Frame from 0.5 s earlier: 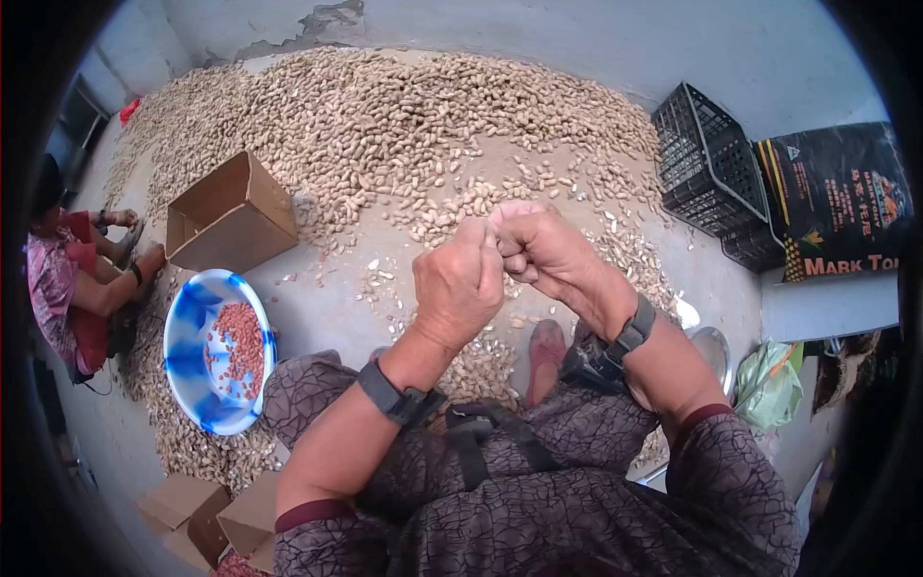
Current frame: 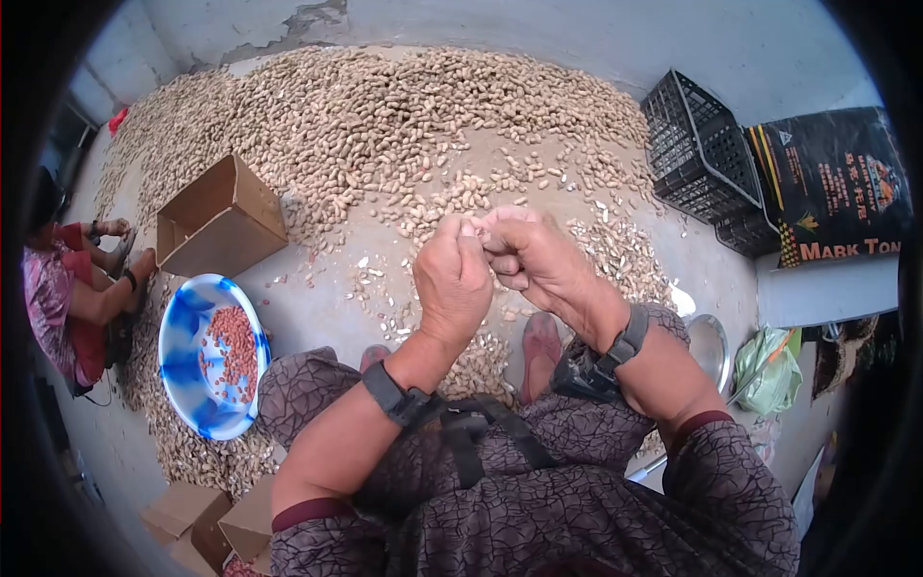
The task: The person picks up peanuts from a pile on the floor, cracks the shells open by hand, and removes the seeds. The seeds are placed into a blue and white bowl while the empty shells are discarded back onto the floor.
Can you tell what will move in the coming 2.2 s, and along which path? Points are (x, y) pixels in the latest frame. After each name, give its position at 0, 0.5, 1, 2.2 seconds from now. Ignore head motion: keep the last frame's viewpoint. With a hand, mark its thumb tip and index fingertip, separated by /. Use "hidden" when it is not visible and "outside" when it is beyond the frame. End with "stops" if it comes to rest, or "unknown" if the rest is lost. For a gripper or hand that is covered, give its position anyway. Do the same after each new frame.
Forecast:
peanut pod: (477, 228) (455, 224) (425, 234) (429, 286)
left hand: (469, 228)/(476, 236) (450, 228)/(472, 230) (409, 220)/(434, 221) (431, 254)/(452, 269)
right hand: (488, 235)/(492, 244) (463, 221)/(470, 241) (436, 237)/(435, 243) (450, 283)/(427, 275)

